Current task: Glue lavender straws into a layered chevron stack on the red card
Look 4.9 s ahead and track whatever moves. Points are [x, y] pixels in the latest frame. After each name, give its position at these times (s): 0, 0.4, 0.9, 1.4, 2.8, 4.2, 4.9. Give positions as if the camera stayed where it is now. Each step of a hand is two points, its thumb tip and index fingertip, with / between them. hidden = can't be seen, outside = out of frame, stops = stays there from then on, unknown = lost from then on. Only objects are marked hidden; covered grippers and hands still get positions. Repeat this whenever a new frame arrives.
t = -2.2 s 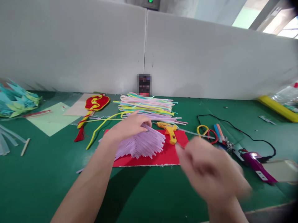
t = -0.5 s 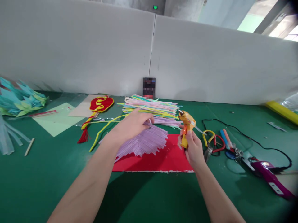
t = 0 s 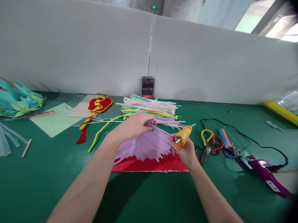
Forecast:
yellow hot glue gun: [184, 134] [186, 137] [186, 139] [185, 140] [179, 127] stops
left hand: [151, 127]/[155, 127] [152, 131]/[159, 132] [153, 131]/[160, 133] [151, 132]/[154, 134] [147, 128]/[149, 130] [148, 128]/[150, 131] [147, 128]/[148, 129]
right hand: [169, 141]/[173, 138] [174, 137]/[178, 141] [169, 144]/[178, 142] [168, 144]/[176, 143] [173, 138]/[178, 136] [175, 138]/[177, 135] [176, 139]/[179, 135]

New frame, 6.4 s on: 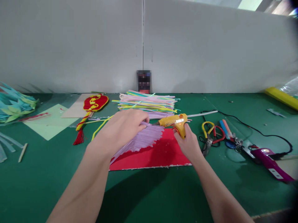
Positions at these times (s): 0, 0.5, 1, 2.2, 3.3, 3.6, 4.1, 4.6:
yellow hot glue gun: [178, 121] [179, 121] [180, 121] [181, 121] [172, 132] stops
lavender straw chevron stack: [139, 138] [138, 138] [136, 138] [133, 136] [139, 145] [144, 149] stops
left hand: [144, 124]/[146, 126] [146, 123]/[145, 125] [142, 122]/[143, 125] [138, 121]/[139, 123] [144, 130]/[145, 131] [150, 134]/[152, 136] [149, 134]/[152, 136] [151, 135]/[153, 136]
right hand: [175, 131]/[177, 129] [176, 131]/[178, 129] [177, 131]/[179, 129] [179, 130]/[180, 127] [172, 131]/[169, 134] [170, 137]/[164, 140] [170, 141]/[167, 144] [173, 136]/[171, 140]

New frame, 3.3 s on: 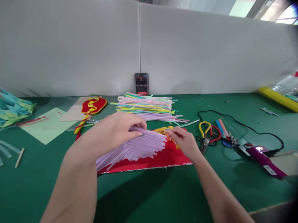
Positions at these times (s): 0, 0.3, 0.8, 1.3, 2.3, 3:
lavender straw chevron stack: [137, 146] [142, 150] [142, 151] [142, 151] [140, 148] [140, 146]
left hand: [142, 131]/[143, 132] [147, 135]/[149, 137] [146, 135]/[150, 137] [149, 136]/[151, 137] [148, 132]/[152, 133] [148, 130]/[154, 130]
right hand: [170, 132]/[167, 134] [167, 137]/[162, 141] [168, 142]/[165, 145] [171, 137]/[169, 140] [169, 139]/[167, 140] [166, 140]/[163, 133]

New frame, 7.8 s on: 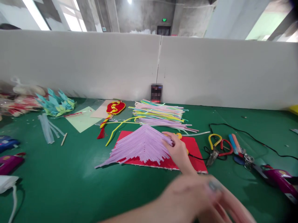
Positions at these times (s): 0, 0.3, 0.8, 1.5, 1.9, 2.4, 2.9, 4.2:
lavender straw chevron stack: [144, 144] [151, 143] [147, 143] [148, 146] [148, 142] stops
right hand: [164, 141]/[162, 134] [167, 137]/[167, 130] [166, 139]/[167, 131] [173, 135]/[173, 137] [177, 133]/[174, 134] [174, 135]/[172, 134] stops

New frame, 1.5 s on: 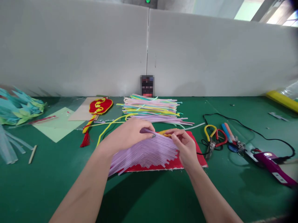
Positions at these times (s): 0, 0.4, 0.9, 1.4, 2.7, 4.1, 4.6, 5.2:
lavender straw chevron stack: [145, 152] [145, 147] [144, 145] [144, 146] [145, 146] [144, 150] stops
left hand: [153, 133]/[154, 136] [149, 128]/[151, 129] [150, 127]/[153, 127] [153, 129]/[156, 129] [155, 129]/[160, 128] [151, 131]/[156, 129] [150, 129]/[156, 124] [150, 130]/[157, 123]

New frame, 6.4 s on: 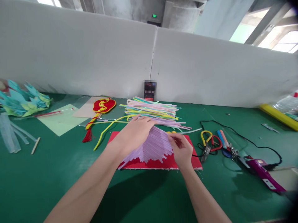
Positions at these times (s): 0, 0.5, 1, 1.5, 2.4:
left hand: [145, 129]/[157, 125] [151, 130]/[158, 131] [154, 128]/[156, 132] stops

